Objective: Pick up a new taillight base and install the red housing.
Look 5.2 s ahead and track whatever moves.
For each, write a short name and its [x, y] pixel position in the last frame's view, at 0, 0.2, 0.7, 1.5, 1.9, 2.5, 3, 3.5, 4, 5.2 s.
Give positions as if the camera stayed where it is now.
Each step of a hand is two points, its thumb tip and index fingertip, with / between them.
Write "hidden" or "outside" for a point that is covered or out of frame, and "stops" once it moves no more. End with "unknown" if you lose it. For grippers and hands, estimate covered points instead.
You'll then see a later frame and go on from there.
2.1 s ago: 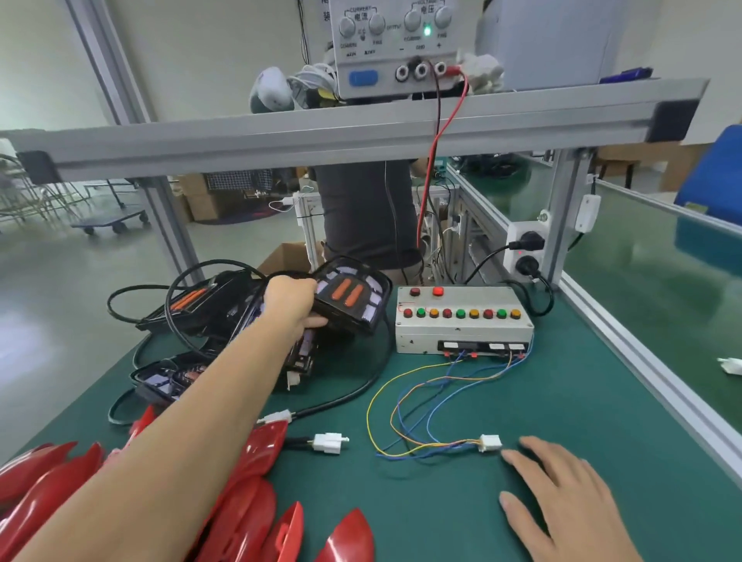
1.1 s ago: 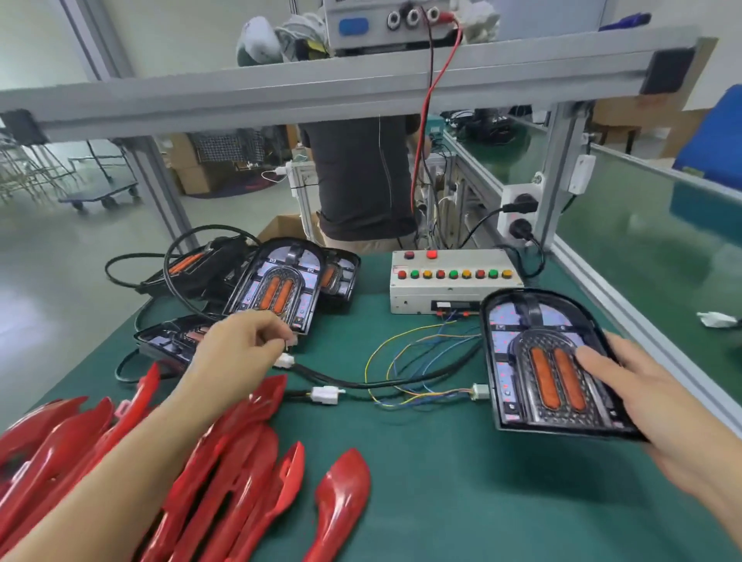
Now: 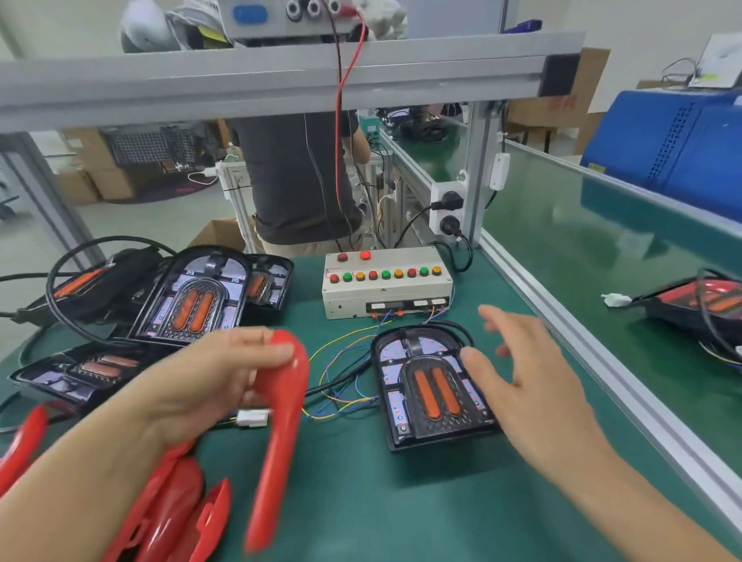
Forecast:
black taillight base with cable: [431, 386] [431, 386] [438, 388] [427, 396] [431, 403] [437, 403] [430, 396] [427, 406] [437, 409] [448, 399]
curved red housing piece: [279, 423] [382, 349] [467, 350] [447, 351] [456, 361] [447, 368] [444, 355] [451, 363] [458, 365] [488, 374]
left hand: [304, 374]/[304, 366] [364, 295]/[371, 297] [389, 350]/[391, 348] [416, 315]/[412, 313] [425, 322]/[424, 319] [257, 266]/[259, 273] [303, 342]/[304, 331] [419, 321]/[419, 322] [427, 320]/[427, 325] [460, 340]/[458, 304]
right hand: [463, 348]/[469, 304] [380, 410]/[380, 334] [482, 361]/[493, 384] [460, 388]/[453, 334] [466, 408]/[449, 390] [464, 392]/[445, 395] [464, 402]/[447, 387] [466, 421]/[448, 383] [474, 421]/[455, 385] [457, 341]/[450, 322]

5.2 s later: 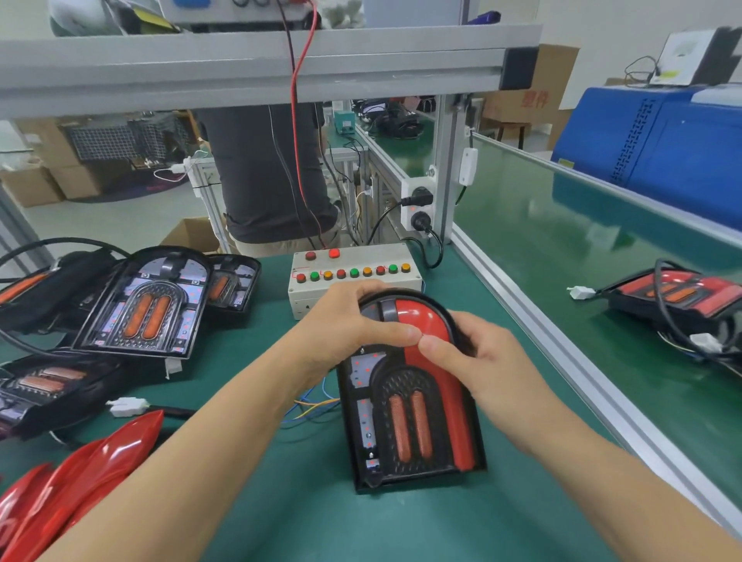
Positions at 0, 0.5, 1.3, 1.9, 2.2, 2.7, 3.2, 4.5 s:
black taillight base with cable: [409, 400] [404, 397] hidden hidden [421, 420] [391, 422] [417, 399] [423, 365]
curved red housing piece: [446, 373] [431, 358] hidden hidden [408, 375] [423, 375] [438, 375] [449, 326]
curved red housing piece: outside outside outside [201, 398] [325, 356] [392, 360] [385, 390] [363, 366]
left hand: [420, 339]/[420, 302] [409, 324]/[402, 294] unknown
right hand: [418, 340]/[411, 321] [413, 363]/[404, 341] unknown

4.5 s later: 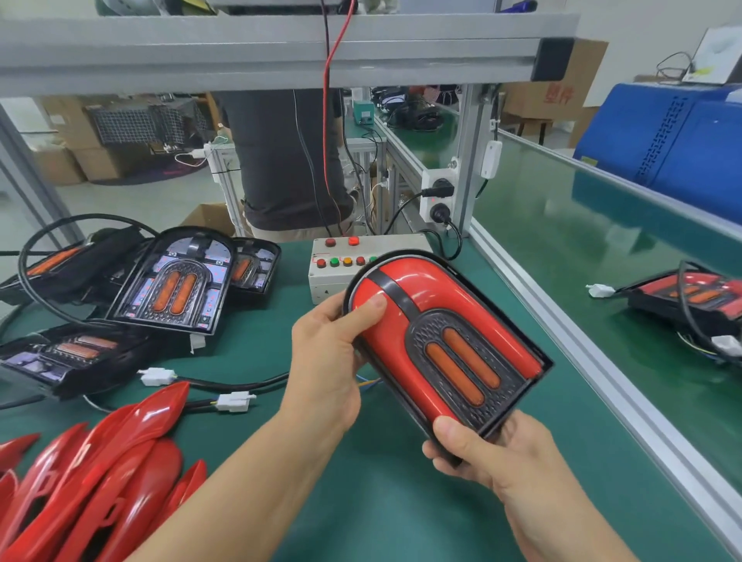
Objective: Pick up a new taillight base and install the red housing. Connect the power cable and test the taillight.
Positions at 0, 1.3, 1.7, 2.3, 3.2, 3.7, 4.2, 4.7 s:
black taillight base with cable: [446, 348] hidden [566, 277] [505, 346] [488, 336] stops
curved red housing piece: [475, 309] hidden [596, 267] [536, 342] [530, 334] [526, 329] stops
curved red housing piece: [388, 345] hidden [528, 252] [467, 336] [463, 358] stops
white test connector with colored wires: hidden [418, 373] [418, 373] [418, 373] [418, 373] [364, 300] [350, 311] [335, 336]
left hand: [387, 305]/[391, 295] [310, 375]/[316, 355] [280, 362]/[289, 357] [322, 320]/[343, 325] [372, 315]/[384, 310] [346, 307]/[360, 307] [345, 312]/[355, 312] [327, 336]/[341, 334]

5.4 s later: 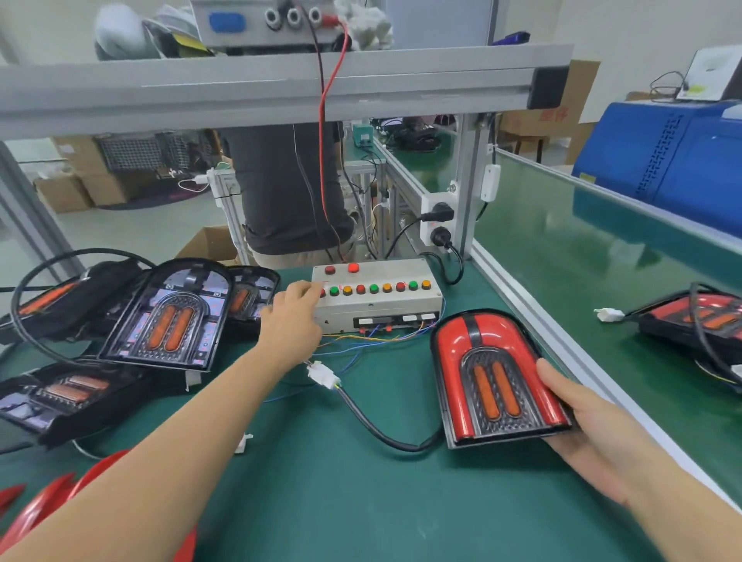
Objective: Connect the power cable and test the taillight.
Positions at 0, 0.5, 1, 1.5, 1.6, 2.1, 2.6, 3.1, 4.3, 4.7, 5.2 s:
black taillight base with cable: [493, 379] [511, 378] [510, 378] [508, 372] [514, 372] [529, 372] [533, 376] [534, 379] [532, 378] [513, 377] [501, 381]
curved red housing piece: [524, 359] [534, 362] [535, 362] [532, 359] [536, 359] [540, 360] [545, 361] [544, 362] [544, 362] [538, 360] [531, 366]
curved red housing piece: [452, 373] [462, 371] [461, 371] [460, 369] [463, 368] [472, 367] [473, 367] [470, 369] [467, 367] [462, 368] [460, 368]
left hand: [303, 321]/[318, 279] [304, 318]/[323, 286] [347, 320]/[354, 269] [406, 337]/[402, 275] [411, 337]/[405, 274] [400, 331]/[413, 280] [401, 332]/[412, 279] [402, 332]/[412, 279] [404, 328]/[414, 279] [415, 323]/[412, 272] [305, 387]/[334, 358]
right hand: [534, 368]/[504, 372] [547, 357]/[502, 364] [545, 361]/[504, 370] [543, 360]/[502, 374] [543, 359]/[503, 371] [553, 357]/[512, 357] [557, 357]/[518, 354] [553, 358]/[513, 359] [559, 356]/[517, 359] [547, 352]/[514, 361] [397, 357]/[403, 339]

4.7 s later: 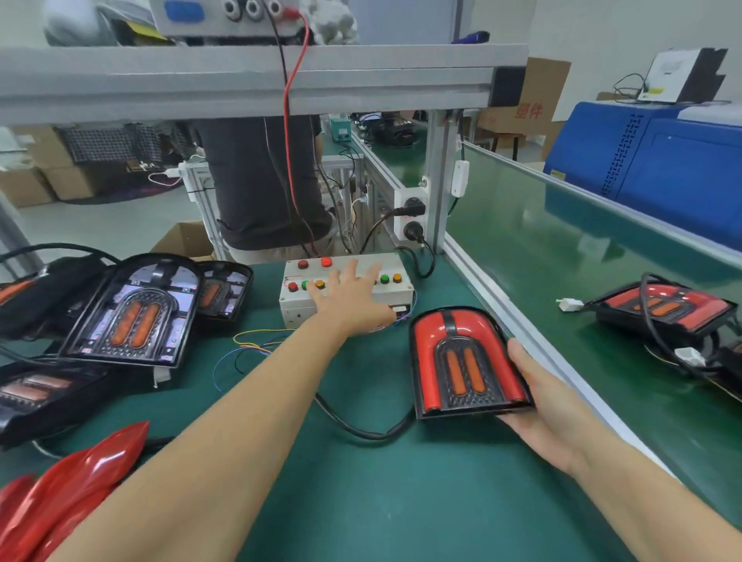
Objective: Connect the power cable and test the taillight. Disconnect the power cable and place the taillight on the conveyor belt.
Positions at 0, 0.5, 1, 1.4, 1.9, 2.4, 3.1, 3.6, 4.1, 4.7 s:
black taillight base with cable: [466, 363] [445, 364] [445, 364] [460, 362] [485, 352] [706, 255] outside outside hidden hidden
curved red housing piece: [496, 348] [486, 353] [486, 353] [495, 341] [505, 327] outside outside hidden hidden hidden
curved red housing piece: [427, 357] [423, 357] [419, 357] [434, 348] [430, 342] [627, 233] outside outside hidden hidden
white test connector with colored wires: [282, 368] [283, 371] [261, 363] [277, 380] [300, 404] stops
left hand: [384, 315]/[382, 266] [275, 381]/[304, 351] [257, 364]/[281, 351] [368, 358]/[373, 311] [481, 399]/[452, 345] [424, 381]/[418, 343] [415, 418]/[414, 380] [420, 389]/[420, 357] [340, 302]/[355, 295] [132, 301]/[74, 304]
right hand: [506, 340]/[475, 349] [360, 348]/[369, 331] [297, 357]/[321, 392] [458, 317]/[478, 331] [464, 352]/[465, 353] [681, 267]/[685, 262] outside outside [394, 417]/[418, 374] [383, 419]/[409, 414]

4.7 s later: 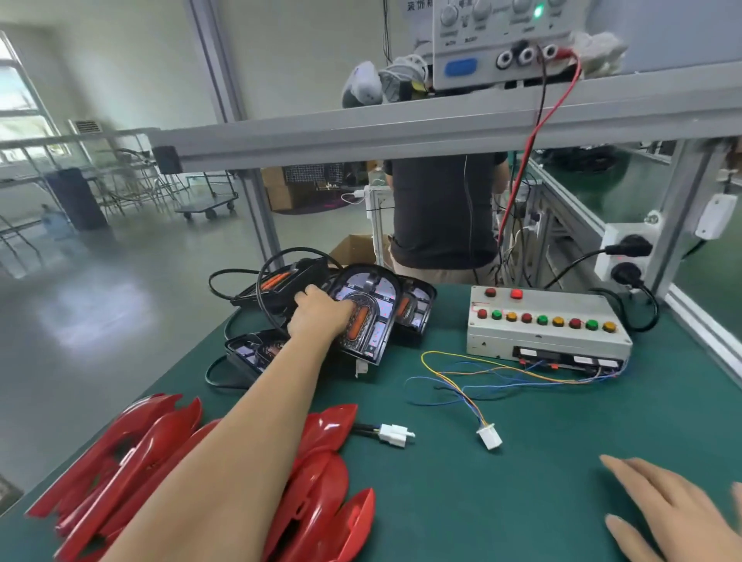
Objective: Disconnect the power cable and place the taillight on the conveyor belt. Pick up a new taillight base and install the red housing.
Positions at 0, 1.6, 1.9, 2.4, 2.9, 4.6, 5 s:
black taillight base with cable: [362, 315] [618, 474] [623, 474] [652, 487] [636, 479] [611, 469] hidden
curved red housing piece: [322, 435] [322, 435] [364, 380] [652, 386] [694, 451] [645, 439] hidden
left hand: [351, 301]/[312, 296] [331, 405]/[346, 392] [371, 322]/[391, 324] [589, 311]/[604, 298] [550, 404]/[559, 401] [530, 360]/[533, 355] unknown
right hand: [602, 493]/[626, 497] [660, 458]/[636, 464] [638, 450]/[623, 455] [654, 452]/[629, 392] [732, 503]/[718, 498] [660, 485]/[637, 497] unknown

